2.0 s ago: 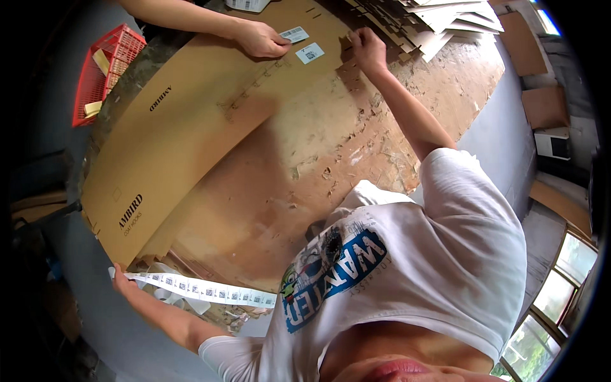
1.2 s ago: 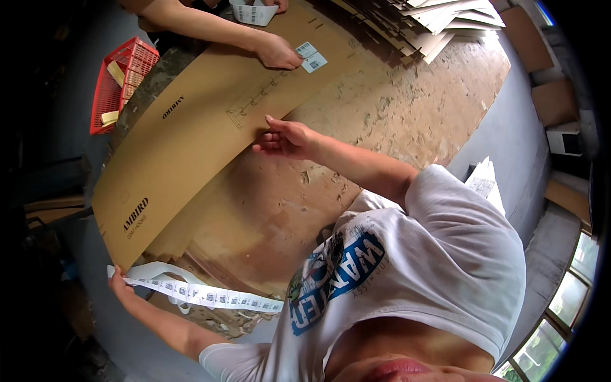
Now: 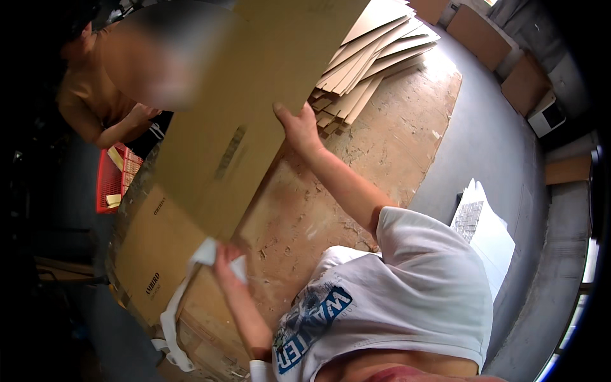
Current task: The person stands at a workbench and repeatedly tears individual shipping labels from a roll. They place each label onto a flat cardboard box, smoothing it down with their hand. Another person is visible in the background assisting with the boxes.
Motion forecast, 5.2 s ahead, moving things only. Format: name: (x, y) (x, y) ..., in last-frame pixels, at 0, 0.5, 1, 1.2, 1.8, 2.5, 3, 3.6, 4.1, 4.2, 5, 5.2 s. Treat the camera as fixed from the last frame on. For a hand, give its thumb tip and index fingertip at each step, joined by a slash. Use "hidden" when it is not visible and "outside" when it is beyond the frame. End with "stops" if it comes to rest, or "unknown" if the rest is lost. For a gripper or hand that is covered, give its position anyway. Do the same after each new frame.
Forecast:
long white label strip: (186, 282) (232, 250) (249, 279) (247, 276) (223, 304) (201, 347) (196, 353) (175, 364) (186, 320) (178, 246) (209, 237) (205, 253)
flat brown cardboard box: (253, 95) (331, 58) (331, 58) (331, 58) (331, 58) (331, 58) (331, 58) (331, 58) (331, 58) (331, 58) hidden hidden
flat brown cardboard box: (158, 248) (158, 248) (158, 248) (158, 248) (158, 248) (170, 253) (177, 231) (179, 220) (217, 102) (253, 74) (303, 66) (303, 66)
white QR code label: hidden hidden (238, 274) (243, 272) (256, 154) (273, 137) (261, 147) (267, 149) hidden hidden hidden hidden
white QR code label: hidden hidden hidden hidden hidden hidden hidden hidden hidden hidden (223, 250) (225, 265)
left hand: (219, 245)/(226, 241) (201, 225)/(215, 225) (187, 245)/(208, 242) (208, 248)/(227, 249) (187, 317)/(187, 311) (145, 329)/(146, 330) (139, 320)/(140, 328) (93, 334)/(97, 341) (150, 281)/(152, 280) (178, 227)/(182, 230) (167, 213)/(186, 199) (166, 241)/(191, 228)
right hand: (285, 96)/(286, 91) (338, 46)/(343, 40) (246, 267)/(223, 253) (247, 265)/(236, 261) (254, 152)/(258, 147) (270, 137)/(277, 129) (265, 139)/(277, 132) (233, 191)/(232, 186) (295, 53)/(290, 47) (284, 79)/(282, 71) (239, 244)/(216, 222) (233, 251)/(215, 240)

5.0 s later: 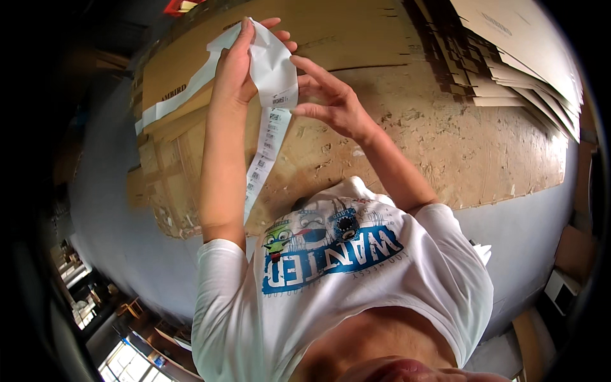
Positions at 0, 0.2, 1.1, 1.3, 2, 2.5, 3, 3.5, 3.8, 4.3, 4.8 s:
long white label strip: (272, 76) (255, 89) (287, 94) (274, 101) (150, 207) (181, 162) (203, 157) (233, 147) (243, 131) (202, 178) (143, 276)
white QR code label: (282, 99) (272, 117) (306, 109) (375, 52) (369, 46) (371, 43) (312, 70) hidden hidden hidden hidden
white QR code label: hidden hidden hidden hidden hidden hidden (230, 169) (248, 165) (288, 121) (367, 43) (367, 44)
left hand: (244, 23)/(278, 24) (220, 49)/(259, 55) (295, 97)/(297, 91) (269, 101)/(269, 96) (136, 207)/(133, 197) (170, 157)/(185, 146) (190, 145)/(207, 138) (241, 147)/(249, 142) (243, 129)/(248, 123) (188, 167)/(192, 160) (134, 286)/(134, 279)
right hand: (300, 107)/(295, 66) (287, 108)/(277, 83) (326, 106)/(325, 100) (379, 50)/(383, 47) (366, 43)/(375, 38) (377, 38)/(384, 40) (241, 176)/(223, 134) (258, 160)/(251, 152) (293, 115)/(290, 111) (370, 37)/(377, 38) (370, 41)/(375, 40)

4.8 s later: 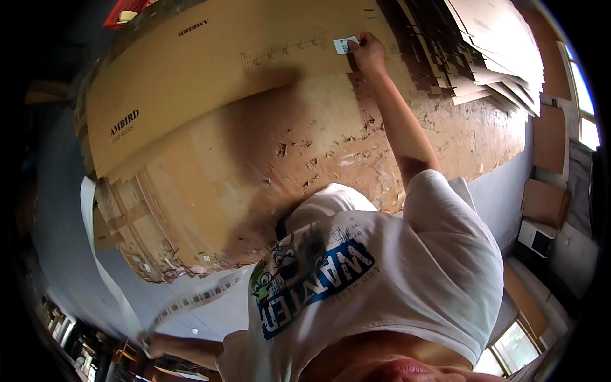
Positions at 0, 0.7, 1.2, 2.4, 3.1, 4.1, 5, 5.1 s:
long white label strip: (138, 329) (129, 206) (93, 167) (109, 252) (274, 140) (254, 176) (225, 171) (225, 169)
flat brown cardboard box: (224, 62) (216, 68) (195, 74) (223, 58) (498, 31) (523, 67) stops
white QR code label: (346, 45) (371, 49) (330, 46) (355, 28) hidden hidden hidden hidden
white QR code label: hidden hidden hidden hidden (295, 178) (282, 197) (368, 55) (360, 46)
left hand: (134, 344)/(131, 337) (104, 184)/(104, 183) (100, 160)/(100, 161) (67, 198)/(70, 203) (279, 115)/(271, 105) (263, 170)/(265, 161) (216, 163)/(210, 158) (217, 162)/(211, 158)
right hand: (350, 42)/(355, 41) (370, 45)/(376, 42) (378, 47)/(385, 48) (304, 70)/(292, 68) (514, 65)/(519, 75) (294, 196)/(284, 181) (370, 53)/(374, 50) (362, 46)/(367, 41)

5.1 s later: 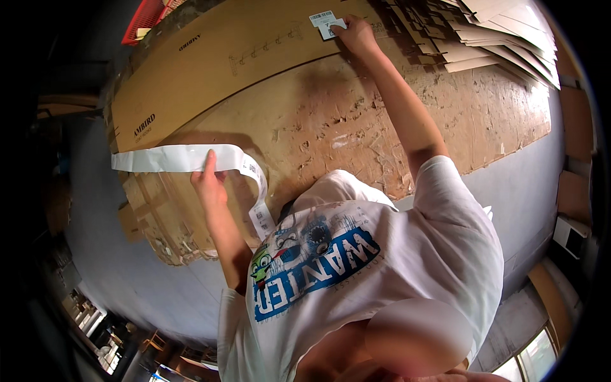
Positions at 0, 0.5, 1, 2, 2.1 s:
long white label strip: (220, 158) (209, 159) (167, 206) (166, 224) (165, 222)
flat brown cardboard box: (224, 61) (224, 61) (196, 81) (222, 71) (224, 70)
left hand: (211, 152)/(208, 149) (199, 155)/(198, 151) (140, 202)/(140, 198) (113, 160)/(114, 168) (111, 161)/(113, 168)
right hand: (332, 29)/(340, 24) (326, 29)/(337, 27) (348, 23)/(363, 22) (329, 36)/(355, 32) (328, 36)/(355, 31)

